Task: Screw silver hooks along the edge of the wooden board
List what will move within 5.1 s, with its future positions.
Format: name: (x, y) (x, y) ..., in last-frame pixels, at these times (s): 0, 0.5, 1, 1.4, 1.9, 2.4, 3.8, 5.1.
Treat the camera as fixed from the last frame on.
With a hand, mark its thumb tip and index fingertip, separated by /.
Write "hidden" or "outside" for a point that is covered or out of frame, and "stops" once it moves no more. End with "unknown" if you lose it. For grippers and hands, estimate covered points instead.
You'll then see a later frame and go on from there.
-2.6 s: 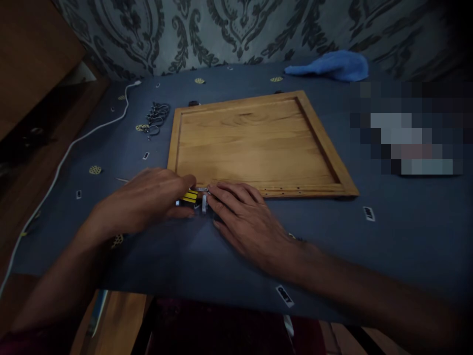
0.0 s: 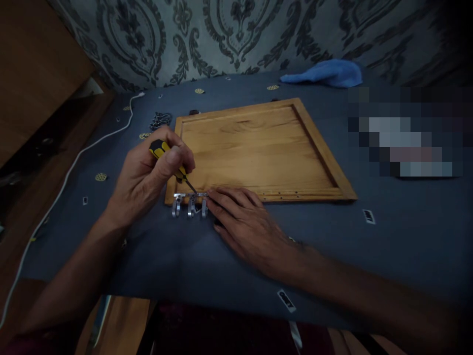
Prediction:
yellow and black screwdriver: (176, 169) (179, 170) (183, 171) (180, 169) (188, 188) (191, 197) (185, 153) (197, 164)
left hand: (184, 146)/(188, 163) (188, 149)/(189, 164) (201, 162)/(194, 164) (189, 158)/(190, 152) (211, 214)/(199, 185) (206, 216)/(202, 189) (205, 130)/(198, 149) (222, 151)/(204, 167)

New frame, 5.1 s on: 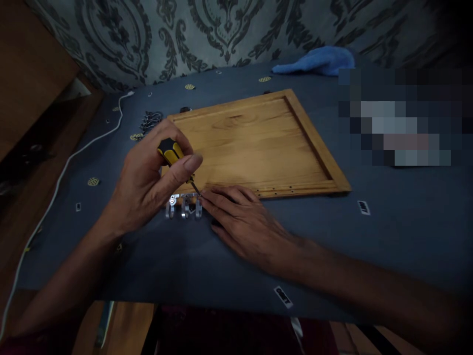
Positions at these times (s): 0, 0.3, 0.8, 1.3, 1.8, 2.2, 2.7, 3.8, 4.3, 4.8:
left hand: (205, 152)/(191, 168) (207, 162)/(187, 139) (194, 157)/(192, 122) (192, 153)/(192, 120) (197, 158)/(189, 118) (200, 163)/(190, 106) (202, 168)/(191, 114) (200, 165)/(193, 117) (198, 165)/(188, 114) (198, 162)/(194, 119)

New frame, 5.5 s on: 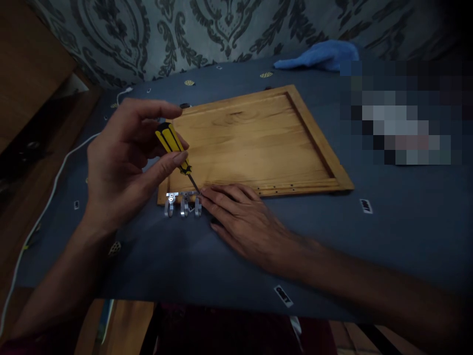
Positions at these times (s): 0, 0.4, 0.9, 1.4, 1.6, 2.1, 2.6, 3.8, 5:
left hand: (199, 162)/(195, 105) (194, 159)/(187, 106) (193, 157)/(191, 111) (192, 158)/(197, 115) (197, 163)/(197, 119) (196, 160)/(193, 115) (197, 164)/(194, 115) (199, 167)/(200, 118) (196, 166)/(192, 123)

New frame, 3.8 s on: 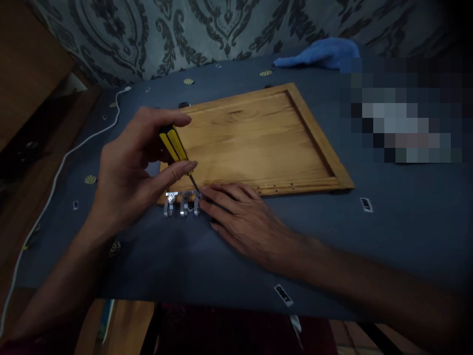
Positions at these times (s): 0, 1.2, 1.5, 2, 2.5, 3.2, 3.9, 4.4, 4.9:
yellow and black screwdriver: (183, 161) (181, 162) (181, 163) (181, 164) (182, 164) (179, 162) (193, 158) (210, 178) (212, 178)
left hand: (198, 167)/(199, 117) (195, 165)/(191, 122) (197, 172)/(198, 124) (198, 169)/(200, 126) (191, 172)/(203, 133) (188, 166)/(189, 126) (199, 153)/(177, 148) (195, 167)/(194, 167) (204, 218)/(200, 181)

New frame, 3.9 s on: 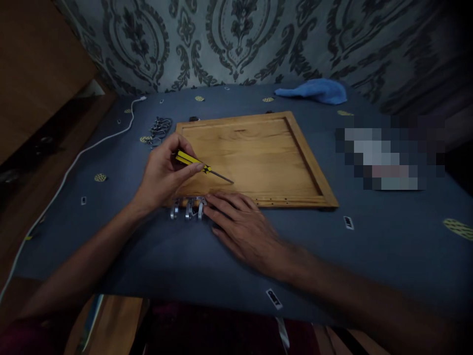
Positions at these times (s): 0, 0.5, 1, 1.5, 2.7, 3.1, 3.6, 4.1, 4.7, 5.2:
yellow and black screwdriver: (202, 168) (214, 186) stops
left hand: (210, 164)/(190, 158) (204, 175)/(202, 175) (208, 221)/(206, 188) (207, 220)/(206, 187) (206, 221)/(204, 185) (206, 219)/(206, 185) (206, 219)/(207, 185) (207, 219)/(206, 186) (193, 220)/(204, 184) (193, 219)/(205, 182)
right hand: (213, 225)/(201, 209) (213, 225)/(199, 211) (215, 224)/(201, 210) (225, 203)/(207, 195) (219, 216)/(203, 207) (221, 213)/(206, 210) (219, 216)/(204, 212) (216, 218)/(206, 216) (222, 217)/(201, 216) (219, 218)/(202, 215)

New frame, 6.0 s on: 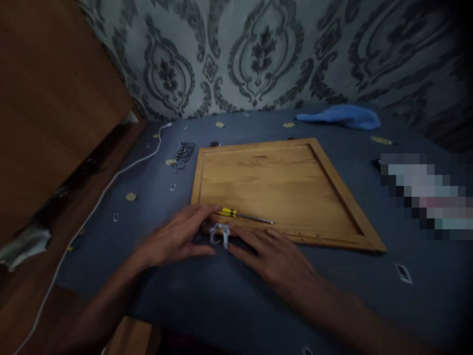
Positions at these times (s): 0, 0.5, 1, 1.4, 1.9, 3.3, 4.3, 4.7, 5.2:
small metal screw: hidden hidden hidden hidden hidden hidden (211, 208) (230, 231) (231, 231)
left hand: (212, 245)/(220, 209) (168, 169)/(174, 167) (173, 173)/(178, 174) (172, 177)/(177, 177) (172, 177)/(174, 175) (169, 177)/(170, 177) (213, 209)/(206, 206) (231, 234)/(228, 233) (232, 233)/(228, 232)
right hand: (250, 249)/(222, 244) (258, 249)/(222, 243) (253, 248)/(222, 244) (246, 247)/(226, 244) (243, 249)/(225, 244) stops

